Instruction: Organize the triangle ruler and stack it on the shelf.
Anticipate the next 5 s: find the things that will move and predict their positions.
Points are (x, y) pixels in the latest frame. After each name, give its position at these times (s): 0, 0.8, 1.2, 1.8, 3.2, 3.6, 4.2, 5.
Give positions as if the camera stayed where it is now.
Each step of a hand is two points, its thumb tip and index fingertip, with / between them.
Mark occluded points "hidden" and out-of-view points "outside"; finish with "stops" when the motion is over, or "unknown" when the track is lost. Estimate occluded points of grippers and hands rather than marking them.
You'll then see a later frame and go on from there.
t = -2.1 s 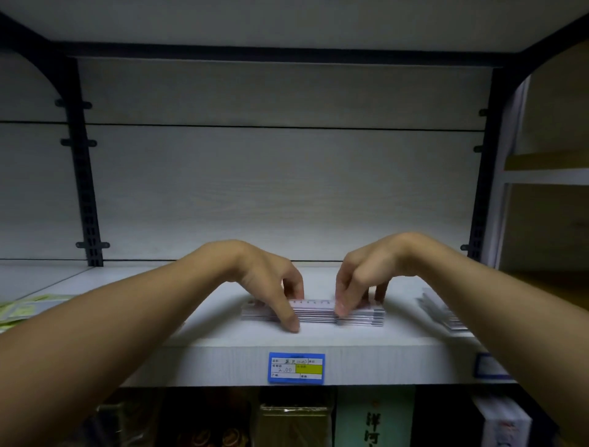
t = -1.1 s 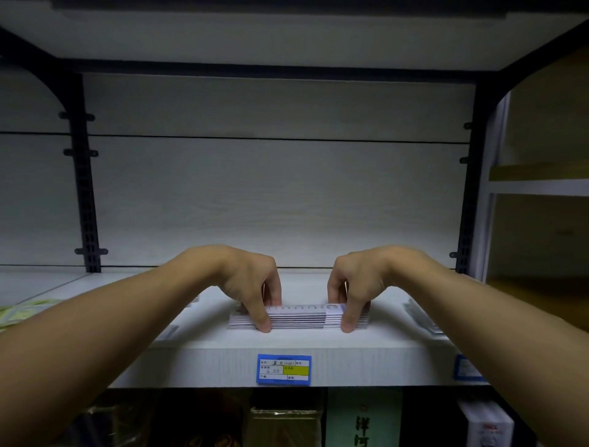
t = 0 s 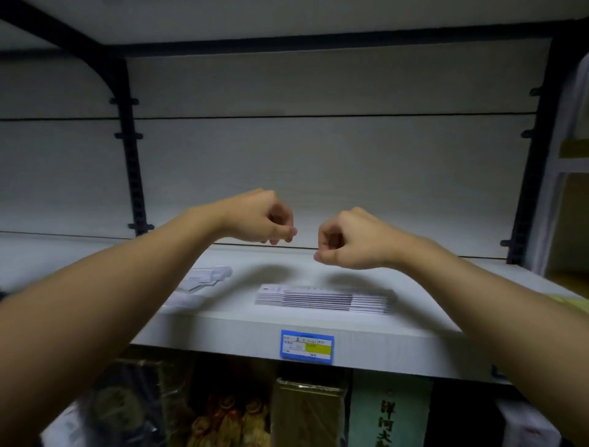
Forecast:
stack of yellow-labelled packaged rulers: (186, 288) (135, 288) (128, 284) (132, 273) (140, 260) (155, 223) (134, 206) (125, 211)
left hand: (296, 232)/(286, 241) (106, 299)/(158, 262) (103, 298)/(133, 283) (123, 293)/(145, 281) (144, 280)/(153, 266) (136, 213)/(113, 152) (167, 204)/(174, 195) (170, 177)/(166, 174)
right hand: (317, 254)/(330, 256) (148, 304)/(171, 261) (154, 299)/(172, 275) (159, 295)/(169, 282) (146, 283)/(164, 266) (158, 234)/(166, 235) (129, 240)/(151, 217) (124, 241)/(130, 236)

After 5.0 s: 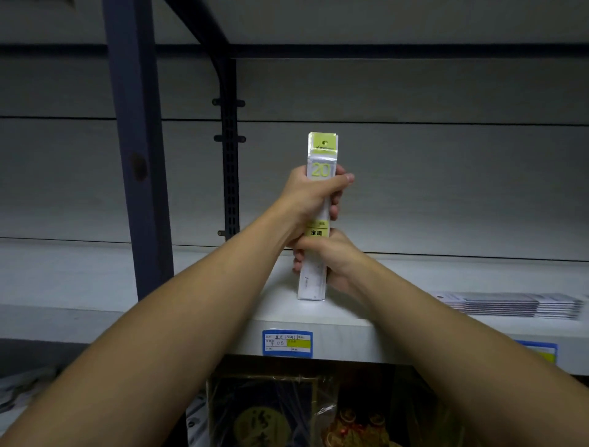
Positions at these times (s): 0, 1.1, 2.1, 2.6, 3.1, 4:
stack of yellow-labelled packaged rulers: (318, 218) (318, 217) (330, 258) (313, 265) (315, 285) (302, 290)
left hand: (352, 183)/(343, 180) (353, 176)/(341, 190) (298, 210)/(320, 160) (296, 271)/(299, 266) (298, 290)/(305, 280) (281, 288)/(290, 290)
right hand: (287, 249)/(290, 243) (279, 251)/(285, 245) (343, 293)/(365, 269) (325, 277)/(334, 264) (331, 296)/(332, 284) (333, 290)/(320, 291)

